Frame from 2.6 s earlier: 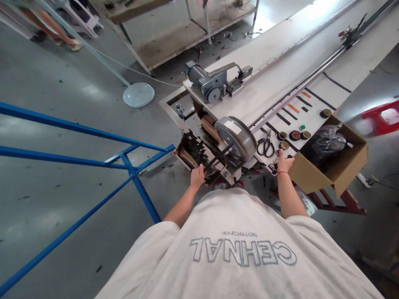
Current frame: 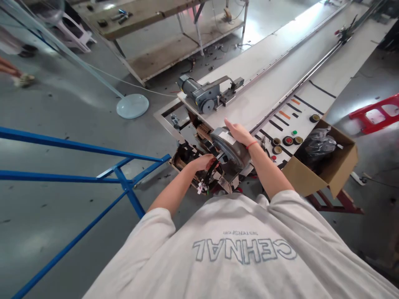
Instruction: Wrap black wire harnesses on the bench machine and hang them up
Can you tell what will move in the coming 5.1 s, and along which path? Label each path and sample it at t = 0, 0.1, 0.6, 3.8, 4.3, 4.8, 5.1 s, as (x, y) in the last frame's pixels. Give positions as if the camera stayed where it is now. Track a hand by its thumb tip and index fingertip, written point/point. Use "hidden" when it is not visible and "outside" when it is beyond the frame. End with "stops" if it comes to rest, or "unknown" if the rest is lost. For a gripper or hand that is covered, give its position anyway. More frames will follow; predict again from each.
black wire harness: (287, 94) (288, 91) (288, 90) (176, 197) (31, 279) outside hidden
black scissors: (264, 145) (264, 145) (259, 165) (258, 154) stops
sliding clamp with long dark lever: (348, 31) (348, 31) (348, 31) (269, 109) (270, 113) stops
left hand: (219, 156)/(218, 163) (221, 156)/(220, 164) (213, 148)/(211, 147) (161, 206)/(170, 218) unknown
right hand: (229, 121)/(227, 132) (241, 133)/(237, 143) (250, 172)/(250, 172) (278, 90)/(282, 97) (156, 224)/(146, 217) outside unknown

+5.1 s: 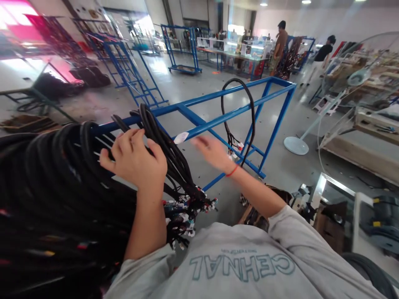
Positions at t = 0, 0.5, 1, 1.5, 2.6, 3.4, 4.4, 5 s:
black wire harness: (163, 140) (163, 122) (161, 69) (209, 102) (326, 258) (370, 283) (333, 263) (334, 266)
left hand: (154, 141)/(149, 130) (163, 147)/(165, 139) (176, 132)/(181, 131) (140, 140)/(150, 132) (299, 173)/(303, 181) (351, 288)/(334, 282) (325, 268)/(316, 268) (323, 262)/(319, 265)
right hand: (197, 140)/(196, 146) (208, 153)/(205, 151) (170, 82)/(172, 76) (224, 115)/(220, 108) (307, 291)/(297, 289) outside unknown

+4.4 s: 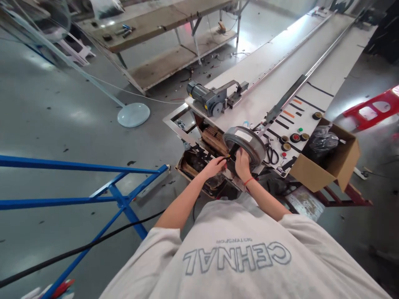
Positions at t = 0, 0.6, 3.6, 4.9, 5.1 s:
black wire harness: (223, 159) (225, 156) (218, 168) (204, 194) (199, 198)
sliding clamp with long dark lever: (285, 100) (285, 100) (268, 119) (277, 113) (277, 113)
left hand: (227, 162)/(228, 165) (224, 159)/(227, 160) (241, 153)/(242, 146) (201, 205)/(201, 210) (197, 209)/(196, 215)

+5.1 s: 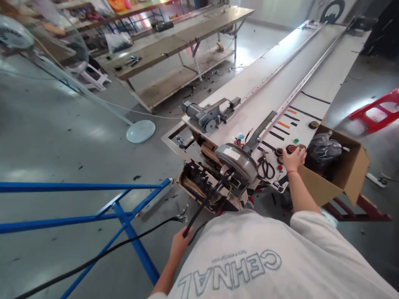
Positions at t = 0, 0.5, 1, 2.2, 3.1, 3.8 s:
black wire harness: (195, 217) (218, 184) (216, 186) (217, 186) (206, 202) (216, 185)
left hand: (191, 229)/(190, 236) (222, 181)/(221, 189) (219, 184)/(219, 192) (220, 188)/(219, 191) (201, 211)/(203, 209) (216, 189)/(216, 189)
right hand: (284, 151)/(298, 149) (279, 165)/(297, 169) stops

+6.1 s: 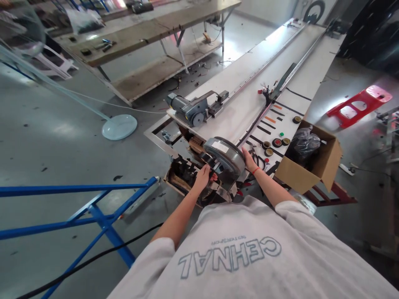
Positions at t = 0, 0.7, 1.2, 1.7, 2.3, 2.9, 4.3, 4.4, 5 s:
black wire harness: (211, 164) (236, 136) (236, 136) (213, 172) (217, 172) (210, 184) (210, 168) (212, 170) (213, 173)
black scissors: (257, 159) (256, 162) (217, 181) (257, 170) (253, 162) stops
left hand: (210, 164)/(213, 169) (209, 159)/(204, 157) (202, 157)/(196, 148) (210, 168)/(213, 166) (223, 166)/(220, 176) (205, 187)/(204, 202) (206, 170)/(208, 175) (207, 171)/(209, 176) (210, 176)/(211, 177)
right hand: (240, 141)/(232, 151) (254, 171)/(256, 169) (211, 173)/(213, 190) (252, 171)/(257, 180) (273, 138)/(279, 138) (273, 140)/(279, 137) (215, 168)/(216, 169) (216, 170)/(215, 168) (224, 174)/(218, 165)

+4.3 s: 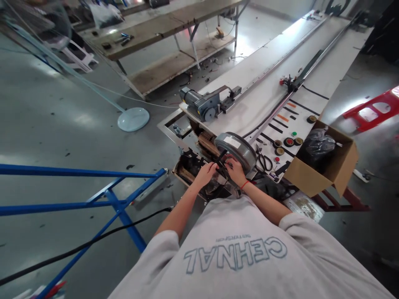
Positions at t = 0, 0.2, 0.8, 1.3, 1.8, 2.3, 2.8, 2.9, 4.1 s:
black wire harness: (219, 163) (221, 166) (223, 169) (219, 167) (220, 167) (216, 176) (252, 135) (257, 132) (264, 121)
left hand: (216, 164)/(218, 170) (217, 166)/(218, 171) (220, 171)/(220, 172) (219, 170)/(218, 174) (220, 174)/(217, 175) (205, 191)/(204, 196) (214, 180)/(214, 185) (217, 175)/(217, 179) (206, 155)/(211, 156)
right hand: (225, 164)/(226, 164) (226, 166)/(225, 163) (235, 170)/(229, 160) (276, 160)/(286, 160) (278, 157)/(287, 164) (278, 157)/(287, 163) (278, 157)/(287, 164) (278, 156)/(288, 164) (279, 155)/(289, 155)

